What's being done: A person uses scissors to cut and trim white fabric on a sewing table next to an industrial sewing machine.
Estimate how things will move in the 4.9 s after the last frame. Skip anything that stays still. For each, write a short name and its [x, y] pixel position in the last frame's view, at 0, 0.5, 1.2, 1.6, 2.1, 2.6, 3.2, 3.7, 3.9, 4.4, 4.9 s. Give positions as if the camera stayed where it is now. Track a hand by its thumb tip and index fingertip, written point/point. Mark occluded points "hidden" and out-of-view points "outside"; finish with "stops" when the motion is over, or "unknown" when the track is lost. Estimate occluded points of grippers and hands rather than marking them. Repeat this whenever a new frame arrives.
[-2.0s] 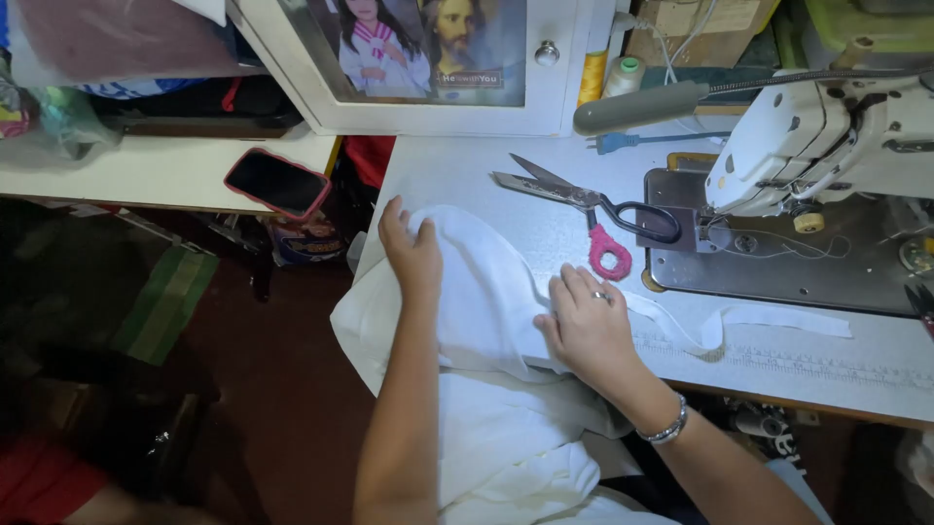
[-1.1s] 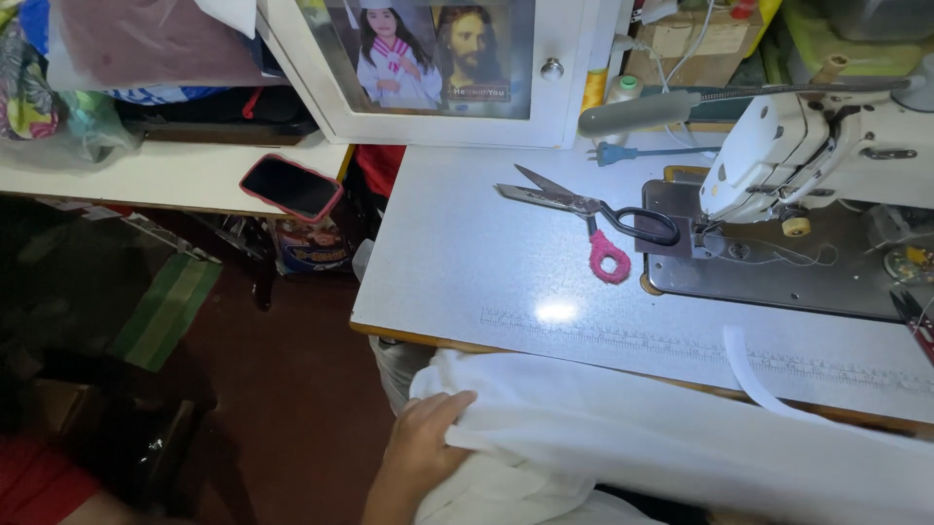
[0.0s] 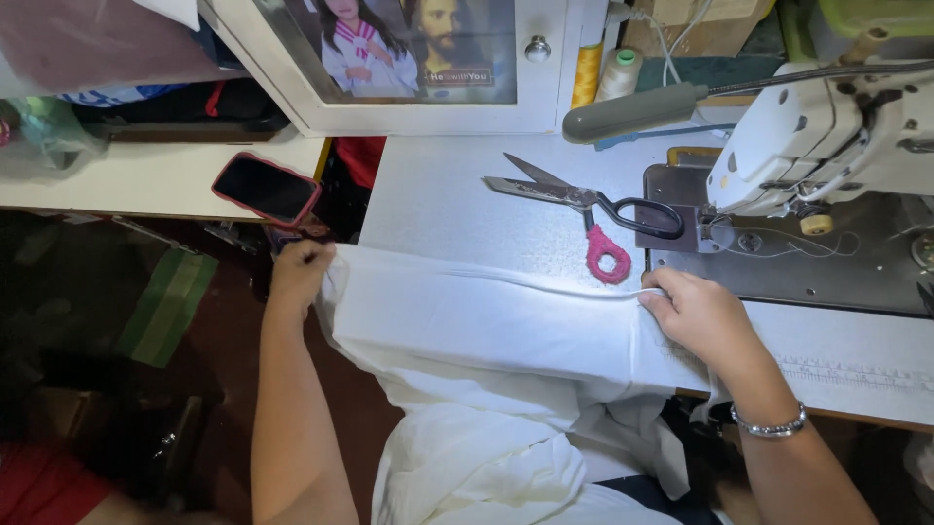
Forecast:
white fabric garment: [496, 365] [507, 361] [522, 385] [538, 380] [557, 384] [534, 385] [535, 386] [556, 389] [566, 386] [519, 378] [505, 345]
left hand: [333, 246]/[330, 251] [493, 298]/[490, 284] [598, 336]/[592, 287] [597, 339]/[591, 288] [593, 324]/[590, 287] [597, 322]/[592, 286] [595, 323]/[593, 287] [602, 326]/[601, 289] [610, 318]/[605, 279] [416, 324]/[389, 302] [416, 279]/[402, 244]
right hand: [648, 295]/[645, 286] [643, 298]/[643, 287] [864, 298]/[860, 304] [825, 300]/[809, 287] [709, 445]/[677, 383] [613, 470]/[581, 423] outside/[589, 489] [766, 455]/[726, 417] [662, 401]/[637, 361] [622, 379]/[621, 325] [619, 344]/[619, 303]

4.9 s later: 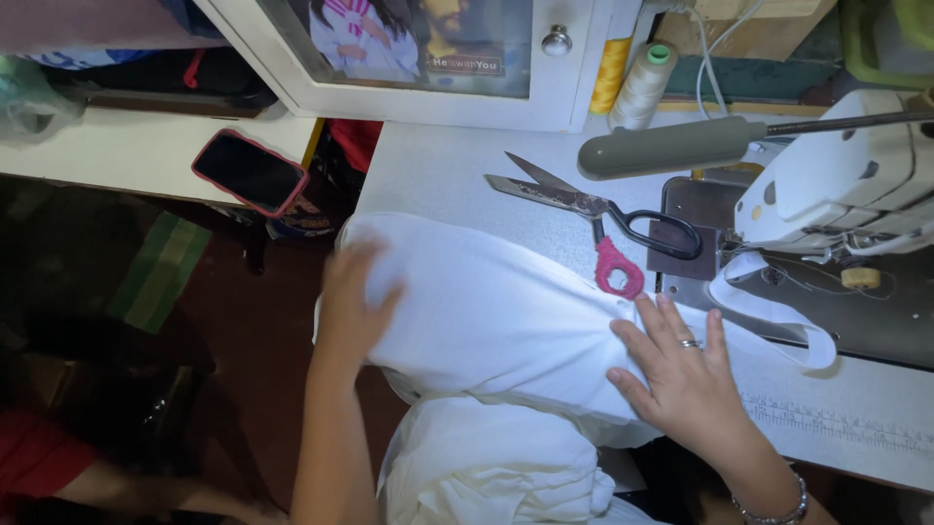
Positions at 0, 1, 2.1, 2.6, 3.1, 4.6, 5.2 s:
white fabric garment: [489, 365] [498, 379] [514, 374] [496, 364] [489, 371] [481, 367] [479, 366]
large scissors with pink-wrapped handle: [597, 209] [597, 209] [597, 209] [597, 209] [591, 198] [758, 428] [738, 419]
left hand: [399, 285]/[385, 247] [431, 314]/[416, 278] [423, 249]/[390, 207] [622, 418]/[621, 361] [632, 423]/[628, 386] [619, 386]/[600, 351] [614, 390]/[605, 345]
right hand: [610, 373]/[615, 325] [617, 370]/[609, 318] [685, 392]/[662, 357] [661, 347]/[649, 320] [633, 245]/[642, 233] [822, 508]/[855, 509] [788, 495]/[834, 488]

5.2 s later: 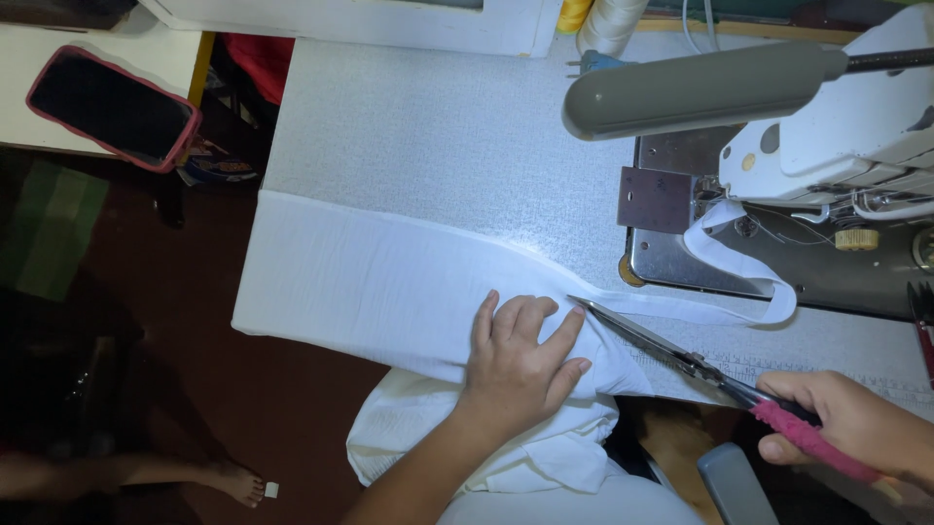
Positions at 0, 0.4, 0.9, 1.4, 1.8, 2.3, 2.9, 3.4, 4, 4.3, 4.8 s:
large scissors with pink-wrapped handle: [703, 372] [696, 375] [690, 370] [696, 367] [696, 364] [682, 351] [685, 355] [667, 341] [667, 336] [667, 334] [636, 323]
right hand: [746, 442]/[787, 431] [728, 448]/[759, 441] [725, 448]/[763, 437] [732, 443]/[785, 433] [730, 439]/[780, 430] [721, 427]/[771, 413] [725, 425]/[776, 415] [699, 407]/[752, 391] [703, 405]/[760, 381] [704, 399]/[761, 381] [669, 394]/[719, 369]

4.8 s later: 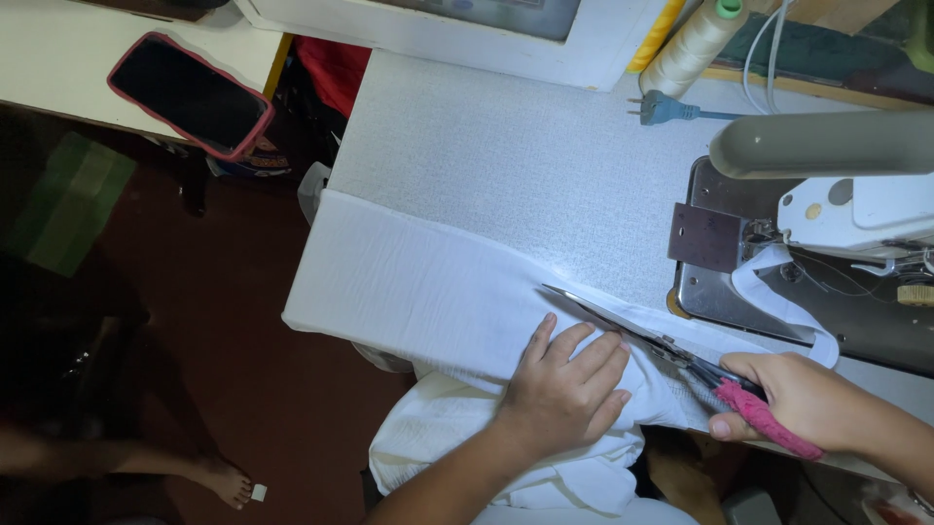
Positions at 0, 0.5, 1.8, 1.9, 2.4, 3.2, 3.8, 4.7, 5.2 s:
large scissors with pink-wrapped handle: [676, 353] [675, 351] [658, 331] [657, 330] [647, 320] [634, 313] [608, 302] [600, 302] [591, 297]
left hand: [629, 392]/[626, 349] [629, 392]/[627, 350] [631, 394]/[624, 358] [629, 395]/[623, 359] [626, 393]/[620, 359] [630, 396]/[624, 364] [627, 396]/[615, 376] stops
right hand: [701, 428]/[753, 408] [704, 424]/[764, 404] [684, 406]/[747, 377] [684, 402]/[745, 378] [685, 392]/[729, 360] [665, 380]/[722, 346] [644, 374]/[688, 333] [627, 369]/[679, 341] [621, 367]/[665, 336]

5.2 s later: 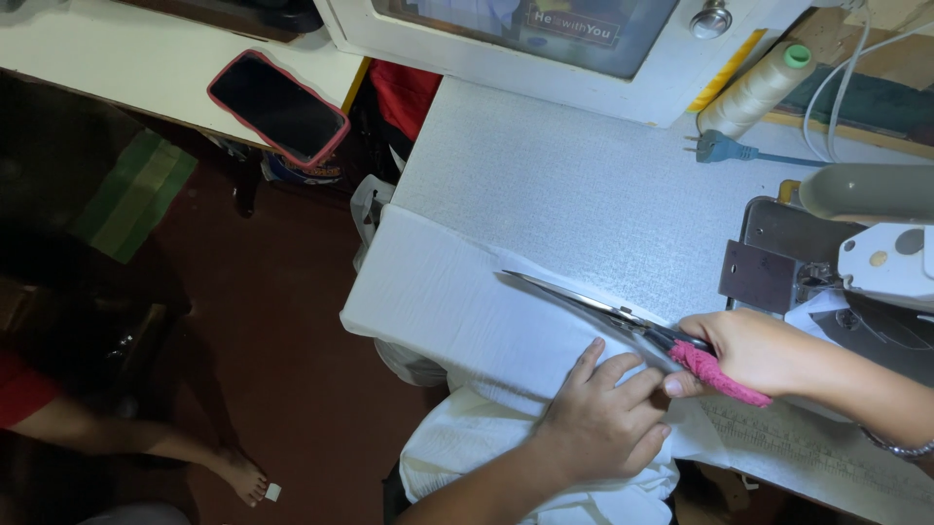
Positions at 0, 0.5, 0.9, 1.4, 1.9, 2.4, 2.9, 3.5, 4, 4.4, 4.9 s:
white fabric garment: [518, 367] [516, 368] [518, 369] [521, 381] [533, 397] [535, 393] [564, 432] [577, 480] outside [560, 370] [558, 371]
large scissors with pink-wrapped handle: [633, 321] [614, 312] [613, 308] [669, 288] [667, 236] [651, 173] stops
left hand: [668, 428]/[661, 405] [665, 426]/[653, 409] [666, 429]/[659, 399] [673, 438]/[669, 408] [679, 442]/[681, 438] [749, 521]/[758, 505] [404, 340]/[388, 303] [303, 429]/[277, 421] outside/[107, 471] [421, 173]/[416, 162] [453, 198]/[461, 148]
right hand: [660, 394]/[707, 367] [639, 379]/[684, 355] [654, 348]/[696, 354] [702, 369]/[752, 346] [682, 292]/[727, 294] [636, 274]/[601, 236] [752, 391]/[753, 393] [891, 496]/[885, 483] unknown

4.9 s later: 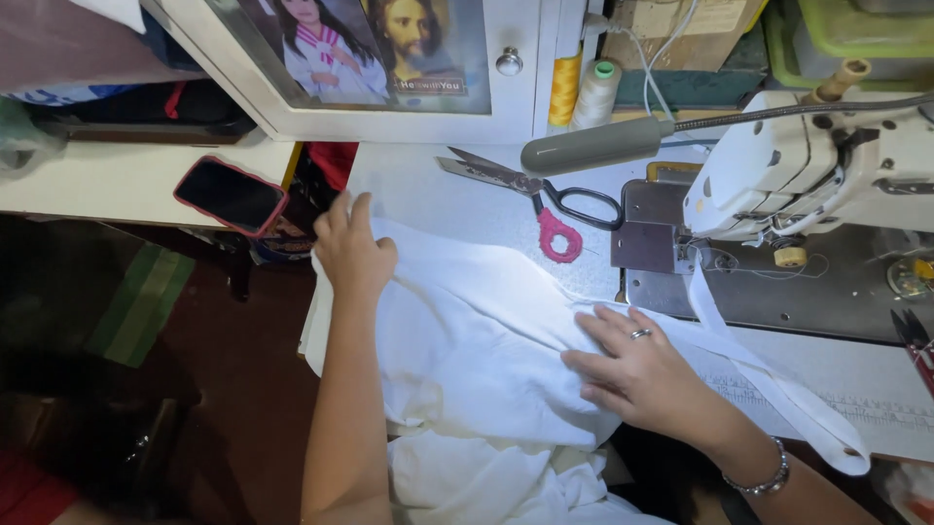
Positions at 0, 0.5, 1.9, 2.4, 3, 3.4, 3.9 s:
white fabric garment: [482, 372] [486, 369] [475, 355] [474, 347] [484, 353] [487, 358] [481, 349]
large scissors with pink-wrapped handle: [533, 187] [533, 187] [533, 187] [533, 187] [535, 189] [552, 199] [660, 360]
left hand: [374, 243]/[370, 201] [377, 239]/[388, 228] [403, 221]/[389, 205] [388, 207]/[407, 199] [415, 199]/[428, 198] [445, 217]/[434, 195] [449, 222]/[435, 197]
right hand: [579, 388]/[567, 365] [571, 362]/[560, 324] [574, 373]/[558, 330] [572, 366]/[559, 322] [571, 234]/[571, 211] [584, 242]/[589, 236] [694, 445]/[720, 434]

